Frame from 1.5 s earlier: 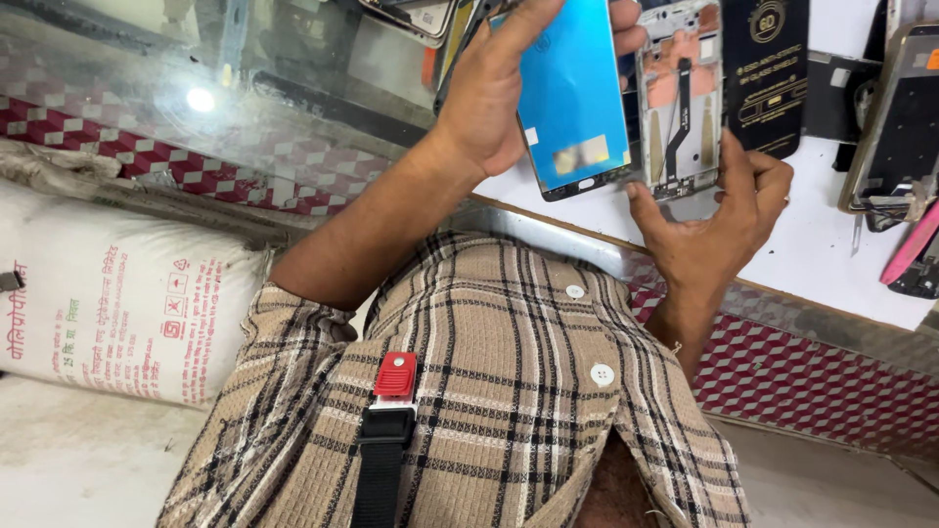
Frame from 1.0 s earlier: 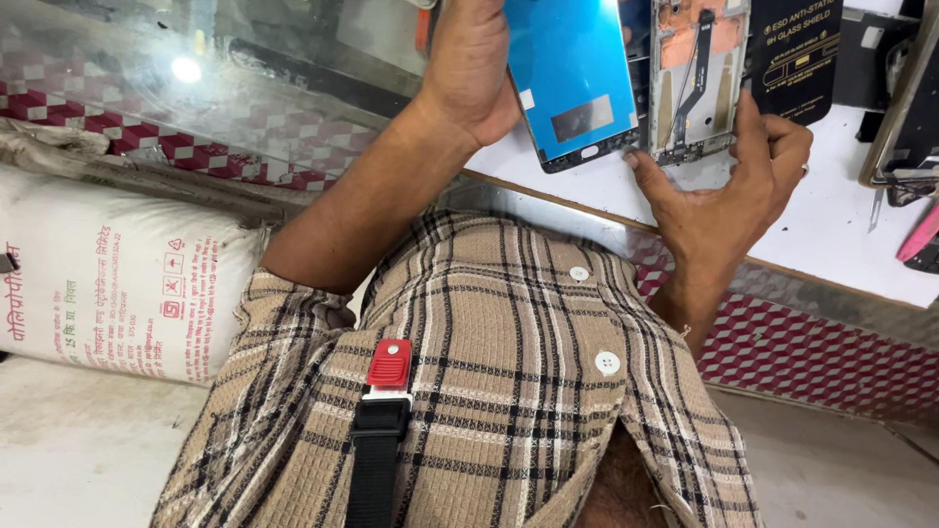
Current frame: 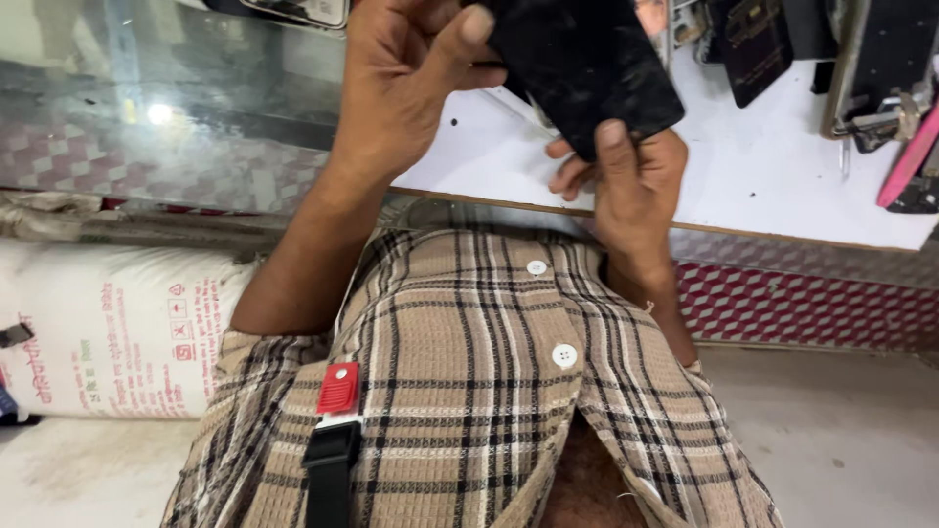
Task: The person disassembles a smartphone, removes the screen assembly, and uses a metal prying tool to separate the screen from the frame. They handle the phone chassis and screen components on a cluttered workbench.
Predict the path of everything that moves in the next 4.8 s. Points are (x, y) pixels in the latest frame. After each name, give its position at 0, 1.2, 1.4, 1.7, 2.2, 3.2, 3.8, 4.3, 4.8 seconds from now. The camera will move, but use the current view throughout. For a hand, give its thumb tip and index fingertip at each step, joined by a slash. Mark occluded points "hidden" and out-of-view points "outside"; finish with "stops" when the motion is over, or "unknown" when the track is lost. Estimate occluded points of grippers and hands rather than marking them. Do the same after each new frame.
blue-backed phone screen assembly: (584, 62) (565, 73) (517, 78) (511, 76) (512, 60) (519, 64) (504, 71) (524, 77) (554, 62)
left hand: (473, 24)/(478, 4) (503, 75)/outside (494, 134)/outside (465, 113)/(474, 57) (495, 101)/outside (507, 92)/outside (483, 84)/outside (484, 88)/outside (514, 75)/outside
right hand: (611, 123)/(575, 127) (609, 129)/(625, 117) (567, 148)/(565, 143) (565, 153)/(544, 148) (528, 163)/(542, 137) (541, 149)/(541, 139) (542, 143)/(546, 137) (633, 79)/(620, 82) (639, 83)/(630, 87)

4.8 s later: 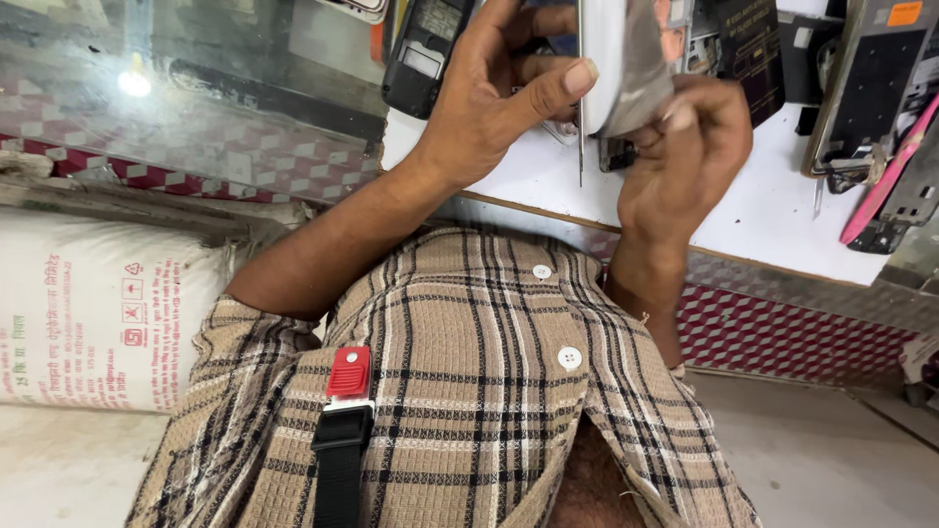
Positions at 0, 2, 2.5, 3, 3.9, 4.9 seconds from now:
blue-backed phone screen assembly: (609, 70) hidden hidden outside stops
silver phone chassis frame: (673, 37) (527, 48) (556, 79) hidden hidden (648, 137)
thin metal prying tool: (817, 195) hidden hidden (794, 174) hidden (747, 199)
right hand: (685, 101)/(674, 104) (538, 140)/(595, 65) (793, 181)/(827, 151) (781, 200)/(795, 176) (834, 190)/(843, 195) (708, 185)/(713, 189)

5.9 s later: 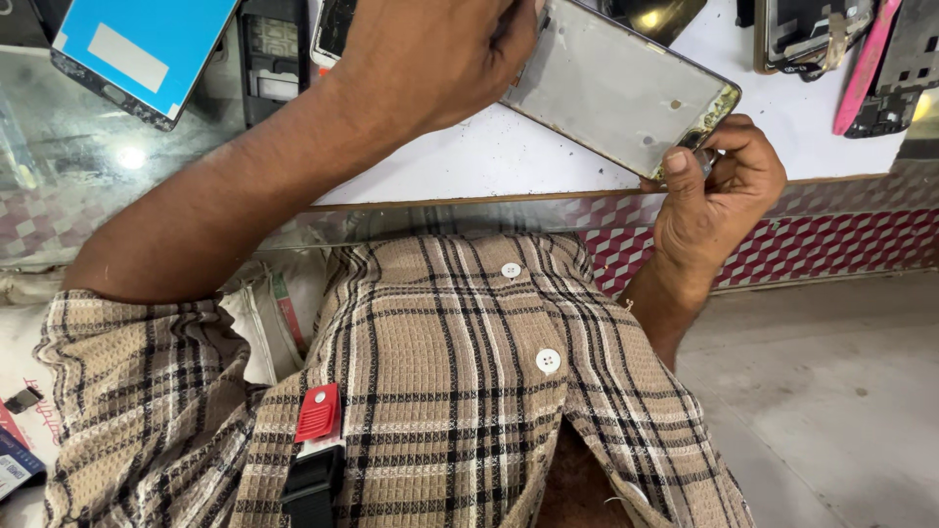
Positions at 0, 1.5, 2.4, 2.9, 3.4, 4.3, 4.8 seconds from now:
silver phone chassis frame: (616, 88) (605, 98) (623, 58) (638, 58) (622, 60) (653, 57) (690, 45)
thin metal prying tool: (706, 158) (667, 179) (614, 179) (637, 166) (661, 152) hidden hidden
left hand: (520, 6)/(504, 7) outside outside outside outside outside unknown
right hand: (679, 152)/(698, 148) (605, 198)/(655, 200) (566, 195)/(607, 202) (627, 168)/(669, 172) (603, 174)/(649, 180) (702, 145)/(723, 139) (764, 135)/(760, 127)

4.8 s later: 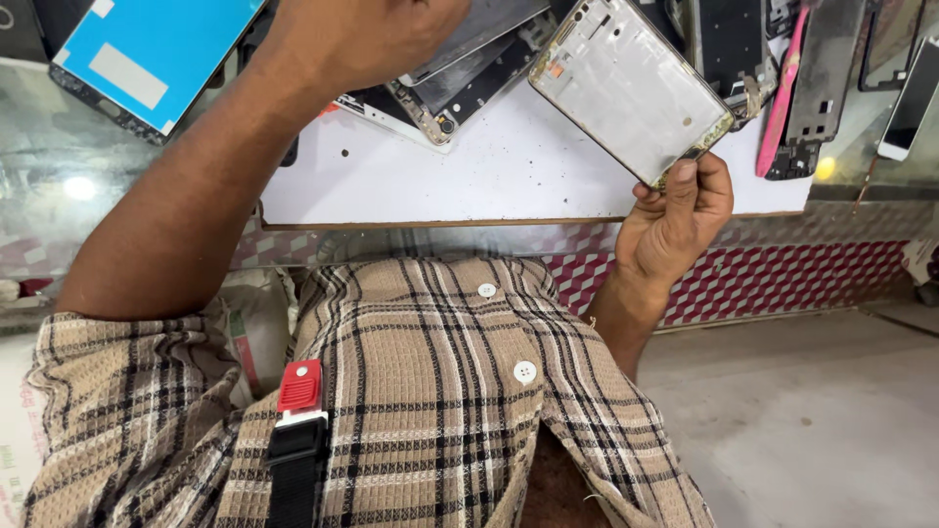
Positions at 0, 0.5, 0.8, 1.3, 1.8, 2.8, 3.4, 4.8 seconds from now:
silver phone chassis frame: (631, 91) (593, 97) (593, 114) (586, 157) (591, 152) (586, 165) (583, 169) (578, 176)
thin metal prying tool: hidden hidden hidden hidden (638, 135) (611, 126) (605, 133) (599, 151)
right hand: (694, 167)/(691, 161) (684, 158)/(674, 136) (677, 156)/(664, 130) (654, 141)/(668, 126) (646, 141)/(663, 117) (609, 120)/(625, 117) (613, 129)/(627, 125) (610, 161)/(614, 157)

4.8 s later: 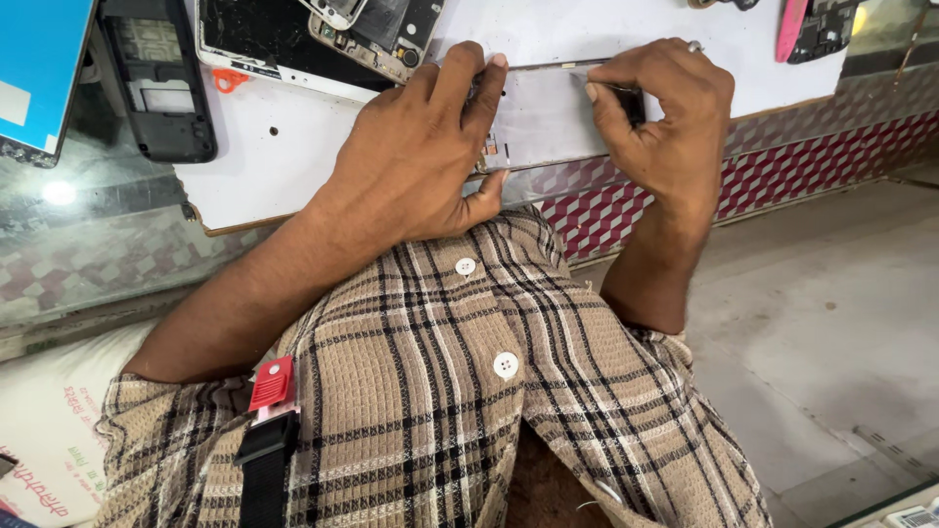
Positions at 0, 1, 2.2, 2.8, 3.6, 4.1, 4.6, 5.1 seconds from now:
left hand: (495, 174)/(482, 59) (493, 176)/(499, 103) stops

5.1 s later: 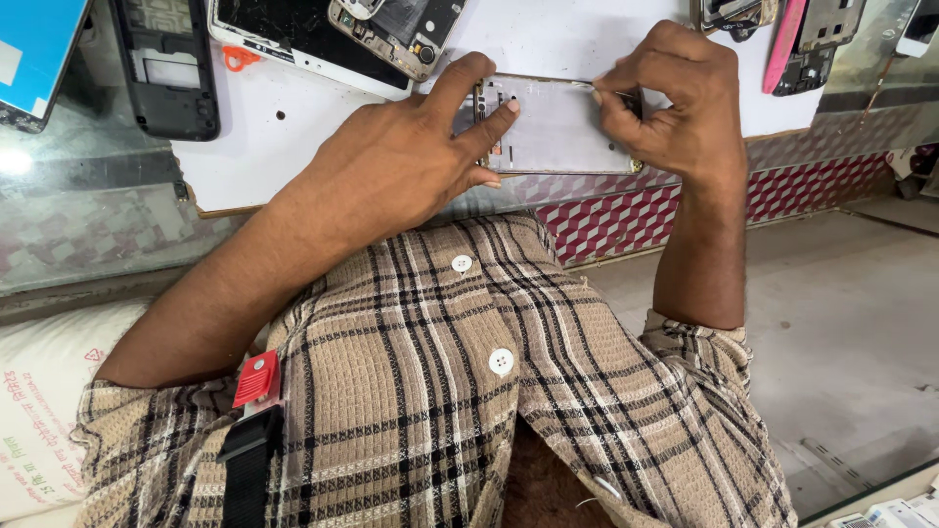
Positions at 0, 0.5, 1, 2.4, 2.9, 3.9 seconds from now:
silver phone chassis frame: (559, 125) (559, 125) (558, 125) (552, 124) (556, 131) (549, 104)
thin metal prying tool: (585, 85) (585, 84) (581, 82) (570, 80) (566, 83) (571, 43)
right hand: (607, 93)/(608, 86) (606, 92)/(608, 85) (602, 95)/(603, 87) (588, 86)/(588, 75) (581, 96)/(578, 82) (577, 46)/(590, 33)

